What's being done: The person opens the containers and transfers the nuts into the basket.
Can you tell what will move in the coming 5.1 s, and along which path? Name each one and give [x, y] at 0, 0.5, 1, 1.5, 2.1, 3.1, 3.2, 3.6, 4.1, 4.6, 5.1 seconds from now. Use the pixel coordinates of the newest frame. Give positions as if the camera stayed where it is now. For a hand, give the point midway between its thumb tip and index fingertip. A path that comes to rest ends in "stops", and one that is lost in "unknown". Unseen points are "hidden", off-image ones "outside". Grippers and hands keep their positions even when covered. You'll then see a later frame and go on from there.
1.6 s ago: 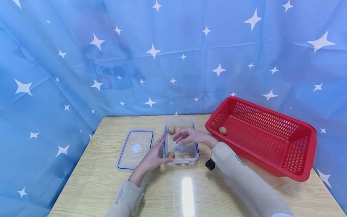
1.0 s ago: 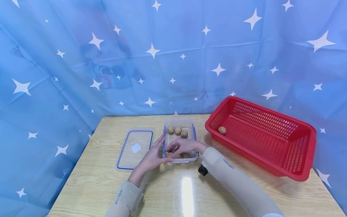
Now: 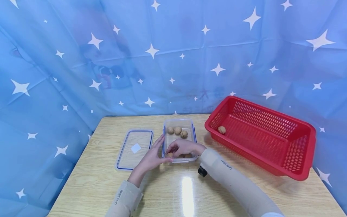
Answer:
walnut: [170, 156] [172, 149] [176, 139] [187, 122] [218, 104] [231, 126] stops
right hand: [174, 156] [174, 149] [179, 139] [191, 122] [222, 104] [235, 125] [236, 125] [237, 124] [240, 116] [238, 109] [227, 106]

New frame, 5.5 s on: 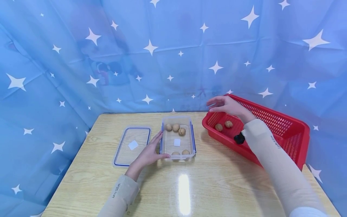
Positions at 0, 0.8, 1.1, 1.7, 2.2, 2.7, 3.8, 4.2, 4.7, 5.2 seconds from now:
walnut: [176, 155] [176, 155] [176, 155] [176, 155] [176, 155] [173, 154] [173, 139] [180, 125] [197, 108] [220, 99]
right hand: [213, 107] [197, 117] [190, 123] [180, 137] [177, 149] [177, 155] [177, 139] [184, 126] [200, 108] [223, 99]

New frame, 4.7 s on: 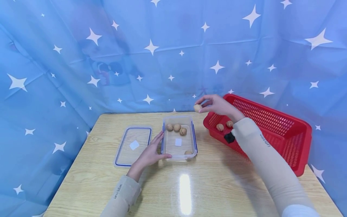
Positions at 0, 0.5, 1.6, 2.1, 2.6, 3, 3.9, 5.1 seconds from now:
walnut: [198, 108] [221, 99] [236, 114] [236, 120] stops
right hand: [202, 108] [225, 98] [240, 114] [239, 120] [241, 119] [242, 111] [200, 116] [183, 155]

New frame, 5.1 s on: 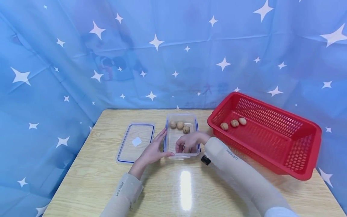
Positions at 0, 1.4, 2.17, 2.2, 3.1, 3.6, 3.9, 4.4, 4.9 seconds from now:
walnut: hidden [173, 133] [211, 97] [213, 96] [250, 112] [250, 124] stops
right hand: [186, 154] [177, 131] [214, 96] [217, 95] [255, 111] [255, 123] [256, 120] [259, 111] [252, 102]

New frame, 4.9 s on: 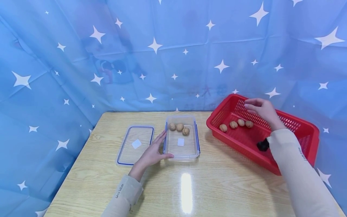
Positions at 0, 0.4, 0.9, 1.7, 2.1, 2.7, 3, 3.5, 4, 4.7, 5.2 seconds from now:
walnut: [172, 127] [172, 127] [172, 127] [172, 127] [171, 132] [170, 132] [171, 125] [185, 107] [221, 93] [253, 106] [258, 121]
right hand: [250, 103] [230, 95] [198, 102] [174, 119] [174, 129] [173, 132] [173, 125] [188, 105] [225, 91] [258, 104] [264, 119]

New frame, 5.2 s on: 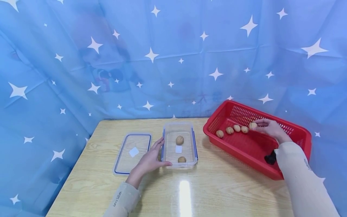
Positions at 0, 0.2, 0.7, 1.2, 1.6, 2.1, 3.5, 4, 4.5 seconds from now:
walnut: [253, 126] [253, 130] [252, 135] stops
walnut: [179, 140] [179, 140] [179, 140] [179, 140] [179, 140] [179, 140] [172, 144] [170, 140] [170, 139]
right hand: [258, 124] [258, 129] [257, 132] [260, 118] [247, 109] [219, 113] [174, 144] [174, 140] [174, 137]

